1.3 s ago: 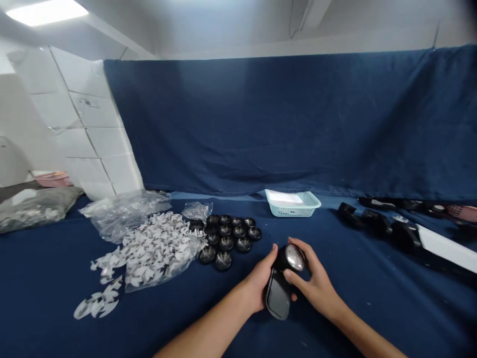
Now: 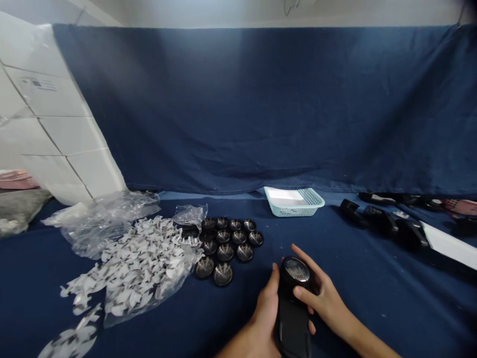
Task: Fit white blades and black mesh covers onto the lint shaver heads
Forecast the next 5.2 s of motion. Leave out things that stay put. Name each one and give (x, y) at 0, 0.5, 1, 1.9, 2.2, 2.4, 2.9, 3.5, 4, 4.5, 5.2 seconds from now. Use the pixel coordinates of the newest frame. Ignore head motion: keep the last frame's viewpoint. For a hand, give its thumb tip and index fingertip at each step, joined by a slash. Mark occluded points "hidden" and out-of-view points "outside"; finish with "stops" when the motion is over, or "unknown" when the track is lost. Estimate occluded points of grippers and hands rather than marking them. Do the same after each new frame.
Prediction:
black lint shaver with mesh cover: (294, 306) (293, 304) (294, 308) (286, 300) (280, 285) (271, 285) (217, 318) (67, 289) outside outside outside
black lint shaver with open head: hidden hidden hidden (283, 196) (283, 196) (283, 196) (283, 196) (283, 196) (283, 196) (283, 196) (297, 225)
light blue plastic basket: (294, 202) (294, 202) (294, 202) (294, 202) (294, 202) (294, 202) (294, 202) (294, 202) (294, 202) (294, 202) (301, 241)
left hand: (271, 265)/(308, 296) (277, 265)/(289, 271) (272, 266)/(300, 281) (274, 264)/(282, 264) (276, 263)/(292, 267) (269, 266)/(286, 276) (219, 280)/(243, 304) (57, 295)/(75, 294) outside (10, 227)/(13, 229) (209, 317)/(218, 312)
right hand: (294, 288)/(293, 248) (294, 284)/(290, 258) (294, 287)/(289, 258) (293, 280)/(289, 253) (290, 254)/(289, 238) (277, 260)/(284, 237) (223, 340)/(224, 256) (237, 309)/(225, 281) unknown

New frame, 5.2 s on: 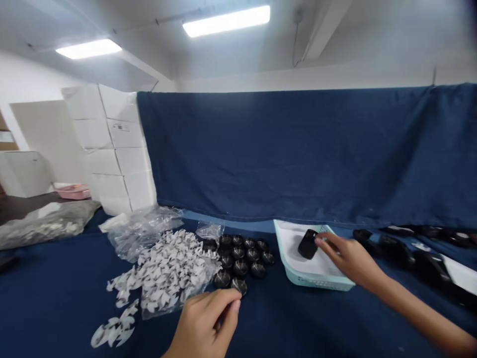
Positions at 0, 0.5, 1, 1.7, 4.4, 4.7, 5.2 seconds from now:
black lint shaver with open head: (309, 244) (301, 239) (253, 304) (248, 297) (253, 314) (259, 315) (261, 304)
light blue plastic basket: (313, 259) (310, 248) (310, 248) (297, 219) (307, 230) stops
left hand: (237, 303)/(244, 301) (259, 291)/(261, 297) (249, 282)/(262, 275) (243, 278)/(255, 278) (252, 283)/(267, 297) (254, 271)/(280, 296) (251, 273)/(277, 307)
right hand: (315, 244)/(311, 241) (299, 226)/(303, 225) (286, 262)/(287, 250) (278, 236)/(274, 233) (291, 324)/(280, 303) (275, 297)/(270, 275) (276, 287)/(273, 262)

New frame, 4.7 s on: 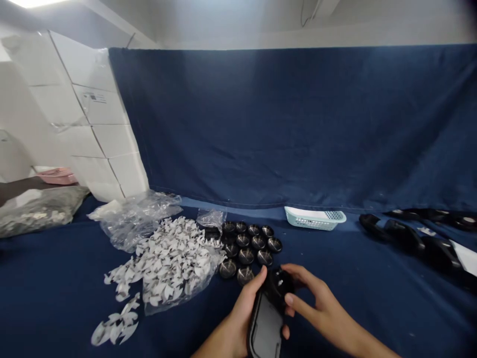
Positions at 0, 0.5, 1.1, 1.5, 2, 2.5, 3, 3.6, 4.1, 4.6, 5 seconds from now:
black lint shaver with open head: (269, 310) (270, 296) (269, 292) (273, 293) (284, 303) (289, 272) (287, 286) (280, 263) (283, 267) stops
left hand: (262, 264)/(291, 289) (258, 265)/(288, 299) (263, 269)/(283, 291) (271, 284)/(281, 279) (273, 273)/(301, 299) (275, 278)/(291, 303) (274, 282)/(289, 296) (284, 292)/(277, 287) (288, 298)/(280, 291) (285, 298)/(280, 284) (283, 294)/(279, 282)
right hand: (288, 294)/(281, 268) (286, 279)/(282, 254) (286, 275)/(277, 262) (291, 272)/(281, 263) (287, 289)/(286, 260) (296, 262)/(303, 250) (290, 273)/(294, 247) (301, 267)/(299, 256) (302, 269)/(300, 261) (305, 267)/(303, 277) (301, 268)/(300, 264)

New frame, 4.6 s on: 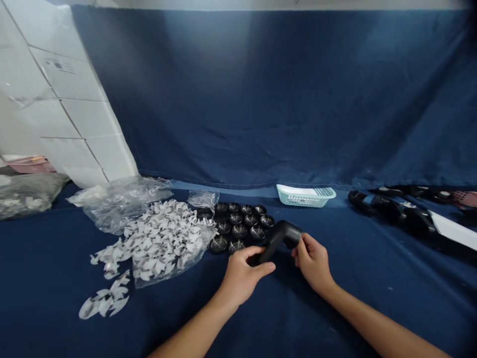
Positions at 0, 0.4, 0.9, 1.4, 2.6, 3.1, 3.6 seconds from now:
black lint shaver with open head: (276, 240) (275, 238) (275, 240) (275, 241) (272, 247) (272, 252) (271, 252)
left hand: (274, 265)/(271, 254) (273, 262)/(270, 253) (272, 261)/(269, 254) (273, 260)/(271, 255) (269, 250)/(264, 258) (260, 253)/(266, 263) (261, 255)/(267, 264)
right hand: (295, 237)/(293, 247) (291, 238)/(290, 236) (291, 237)/(289, 244) (292, 238)/(292, 254) (286, 237)/(288, 250) (286, 237)/(282, 239) (286, 238)/(286, 246)

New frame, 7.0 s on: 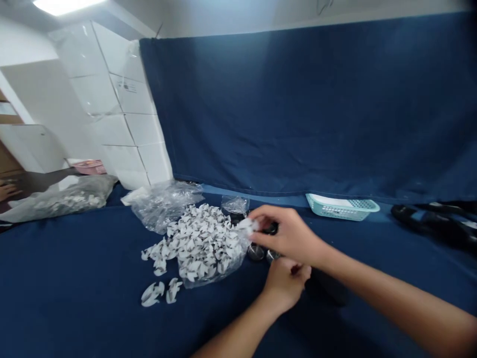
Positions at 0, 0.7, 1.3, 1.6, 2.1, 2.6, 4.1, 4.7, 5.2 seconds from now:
black lint shaver with open head: (326, 284) (326, 284) (326, 284) (326, 284) (326, 284) (326, 284) (329, 274) (327, 275) (318, 265)
white plastic blade: (247, 228) (325, 230) (331, 229) (333, 232) (332, 233) (313, 241) (312, 241) (312, 240) (320, 246)
left hand: (309, 268)/(309, 277) (313, 270)/(309, 284) (317, 277)/(313, 287) (318, 278)/(315, 288) (320, 281)/(317, 290) (322, 286)/(317, 292) (345, 311)/(336, 280) (346, 316)/(332, 282) (341, 301)/(318, 273)
right hand: (250, 238)/(247, 225) (335, 233)/(329, 227) (337, 234)/(334, 229) (336, 234)/(332, 230) (335, 233)/(332, 233) (317, 236)/(311, 239) (305, 237)/(309, 239) (315, 238)/(309, 244) (321, 243)/(317, 248)

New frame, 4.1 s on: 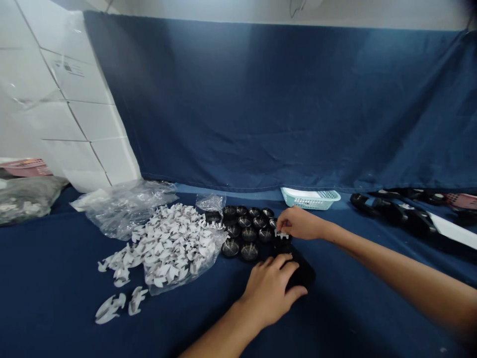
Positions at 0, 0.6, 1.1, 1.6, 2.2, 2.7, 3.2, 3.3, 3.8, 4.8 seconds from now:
black lint shaver with open head: (295, 263) (294, 263) (286, 256) stops
left hand: (307, 294)/(301, 267) (308, 298)/(297, 269) (305, 286)/(286, 263) (283, 273)/(282, 263) stops
right hand: (275, 230)/(280, 232) (285, 230)/(279, 237) (290, 234)/(285, 240) (292, 235)/(286, 241) (286, 232)/(299, 246) (294, 209)/(293, 228) (297, 207)/(293, 229) (295, 208)/(288, 225) (296, 217)/(290, 227) (294, 222)/(285, 229)

